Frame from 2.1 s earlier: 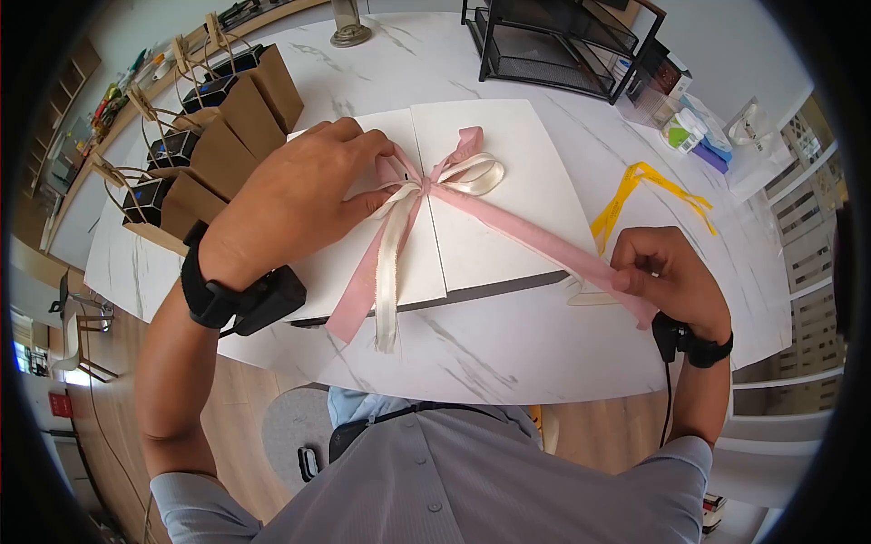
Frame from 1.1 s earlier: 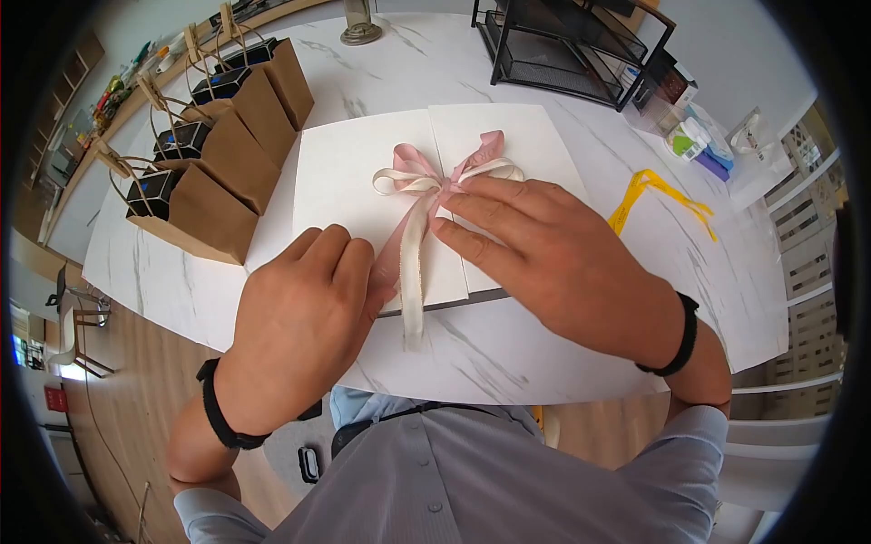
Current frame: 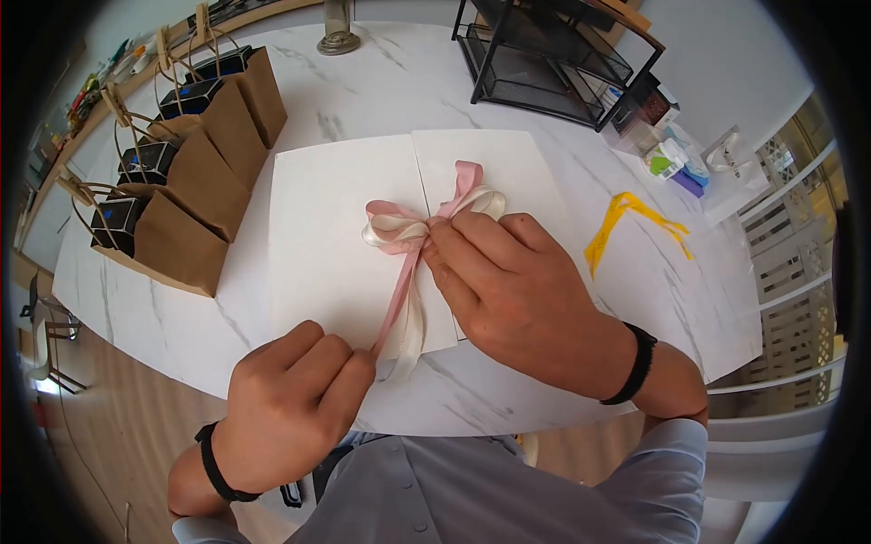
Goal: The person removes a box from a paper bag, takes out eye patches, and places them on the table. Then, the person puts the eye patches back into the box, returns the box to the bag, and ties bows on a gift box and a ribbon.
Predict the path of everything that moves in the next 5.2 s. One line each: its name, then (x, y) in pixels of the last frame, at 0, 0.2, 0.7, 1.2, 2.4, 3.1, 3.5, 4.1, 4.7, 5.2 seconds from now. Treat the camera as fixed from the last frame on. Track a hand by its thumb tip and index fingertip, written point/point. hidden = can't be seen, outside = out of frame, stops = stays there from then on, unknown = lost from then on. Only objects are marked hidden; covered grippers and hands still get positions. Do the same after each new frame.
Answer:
left hand: (337, 379)/(354, 369) (332, 388)/(346, 367) (334, 215)/(358, 178) (367, 206)/(389, 190) (392, 205)/(424, 180) (389, 228)/(390, 199) (394, 271)/(420, 251) (414, 357)/(442, 320) (383, 198)/(387, 183) (410, 203)/(417, 163)
right hand: (472, 285)/(453, 250) (472, 282)/(454, 243) (492, 185)/(455, 177) (485, 165)/(479, 160) (481, 176)/(446, 162) (482, 215)/(455, 163) (491, 285)/(469, 269) (478, 321)/(479, 314) (485, 210)/(481, 191) (459, 192)/(436, 175)

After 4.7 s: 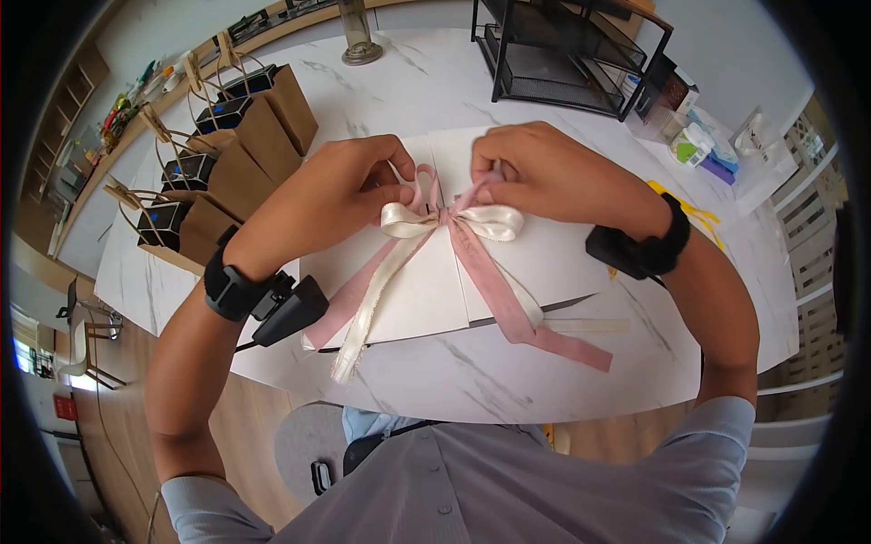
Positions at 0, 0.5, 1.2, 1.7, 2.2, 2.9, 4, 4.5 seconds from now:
white gift box: (449, 238) (449, 238) (449, 238) (449, 238) (439, 204) (418, 80) (413, 65) (413, 65)
pink and cream ribbon bow: (445, 216) (446, 217) (444, 219) (446, 218) (437, 180) (419, 98) stops
left hand: (398, 194)/(403, 180) (423, 197)/(429, 160) (379, 298)/(382, 246) (304, 393)/(314, 396) (328, 223)/(326, 199) (342, 121)/(303, 88) (380, 99)/(382, 87) (391, 107)/(374, 108)
right hand: (494, 200)/(491, 183) (466, 184)/(445, 170) (517, 284)/(520, 251) (605, 211)/(609, 195) (554, 209)/(552, 211) (509, 111)/(528, 91) (441, 73)/(437, 75) (460, 92)/(465, 77)

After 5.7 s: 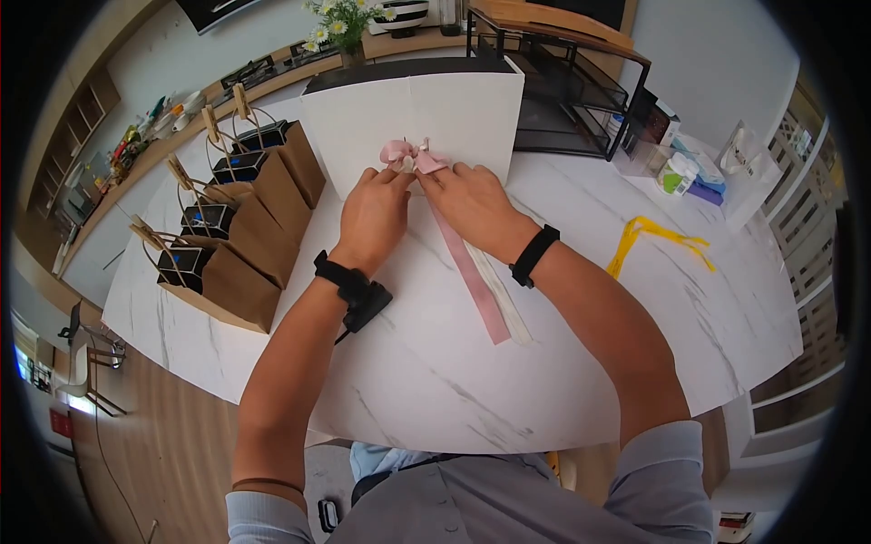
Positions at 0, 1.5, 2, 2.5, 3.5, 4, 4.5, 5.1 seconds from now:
pink and cream ribbon bow: (414, 162) (410, 154) (409, 145) (412, 143) (415, 154) stops
yellow printed ribbon: (640, 224) (640, 224) (640, 224) (640, 224) (640, 224) (640, 224) (620, 257) (564, 250)
left hand: (401, 198)/(412, 181) (389, 143)/(391, 151) (400, 143)/(399, 133) (397, 140)/(392, 128) (365, 261)/(365, 252) (411, 372)/(427, 355) (589, 354)/(596, 312) (522, 290)/(510, 215)
right hand: (445, 197)/(429, 172) (427, 140)/(426, 138) (433, 141)/(417, 139) (432, 127)/(430, 126) (547, 290)/(548, 292) (672, 275)/(665, 256) (637, 239)/(627, 228) (580, 224)/(565, 217)

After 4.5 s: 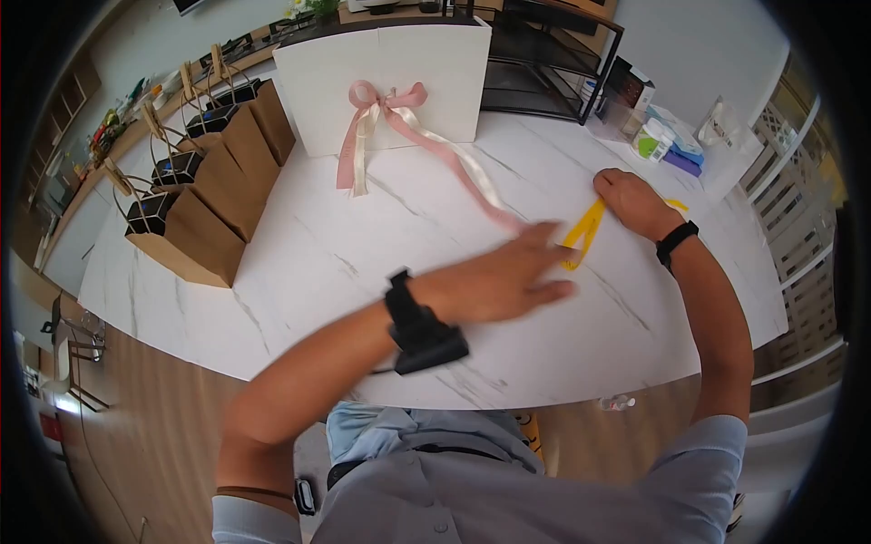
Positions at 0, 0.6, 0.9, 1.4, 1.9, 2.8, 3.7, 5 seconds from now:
yellow printed ribbon: (595, 212) (531, 180) (429, 181) (413, 169) (401, 191) (344, 162) (342, 202) (352, 194)
left hand: (565, 294)/(570, 252) (484, 208)/(469, 132) (437, 187)/(440, 166) (378, 179)/(387, 203) (384, 197)/(387, 216) (286, 170)/(298, 163) (266, 151)/(282, 151) (267, 145)/(287, 153)
right hand: (611, 193)/(601, 183) (546, 152)/(529, 143) (433, 169)/(423, 164) (438, 184)/(424, 165) (390, 157)/(379, 167) (387, 163)/(408, 196) (377, 119)/(368, 153) (393, 113)/(377, 145)

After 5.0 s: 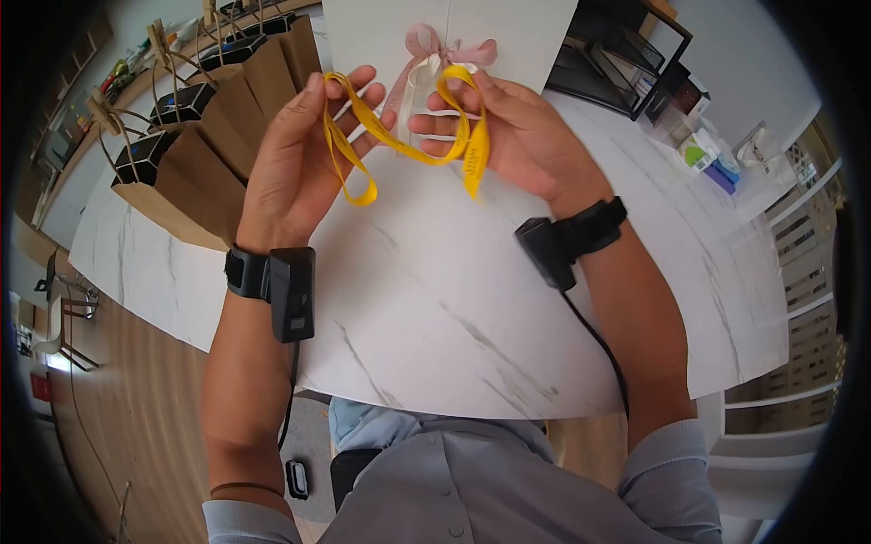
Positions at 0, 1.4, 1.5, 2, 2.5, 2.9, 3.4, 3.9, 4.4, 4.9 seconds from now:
yellow printed ribbon: (412, 152) (533, 150) (530, 152) (516, 164) (514, 141) (518, 141) (517, 144) (512, 176) (485, 184) (490, 136)
left hand: (308, 75)/(334, 87) (371, 148)/(366, 153) (373, 148)/(370, 149) (361, 150)/(356, 155) (327, 111)/(322, 113) (311, 112)/(309, 108) (306, 110)/(306, 104) (352, 116)/(351, 116) (347, 105)/(352, 107) (349, 133)/(354, 122)
right hand: (481, 62)/(454, 97) (650, 166)/(674, 184) (647, 168)/(674, 185) (647, 186)/(657, 198) (651, 186)/(653, 189) (652, 185)/(653, 187) (656, 187)/(650, 177) (659, 202)/(649, 188) (409, 135)/(404, 152) (560, 137)/(571, 176)

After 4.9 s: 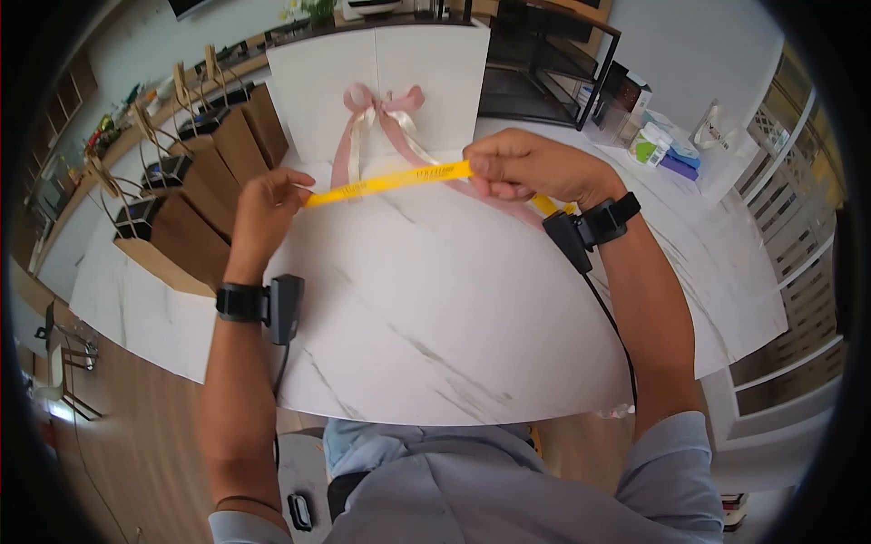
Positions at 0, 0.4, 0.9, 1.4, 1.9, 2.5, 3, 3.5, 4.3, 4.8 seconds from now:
yellow printed ribbon: (415, 175) (384, 171) (395, 215) outside (368, 34) (389, 38) (387, 58) (369, 41) (354, 84) (367, 72)
left hand: (304, 188)/(308, 178) (390, 176)/(398, 177) (356, 228)/(354, 255) (31, 197)/(47, 184) outside outside (349, 7)/(375, 5) (301, 15)/(315, 9) (351, 9)/(370, 20) outside/(366, 11)
right hand: (466, 166)/(487, 197) (389, 159)/(431, 193) (437, 203)/(477, 232) (735, 63)/(693, 152) outside outside outside/(400, 11) (459, 5)/(441, 7) (362, 106)/(351, 78) (344, 110)/(319, 75)

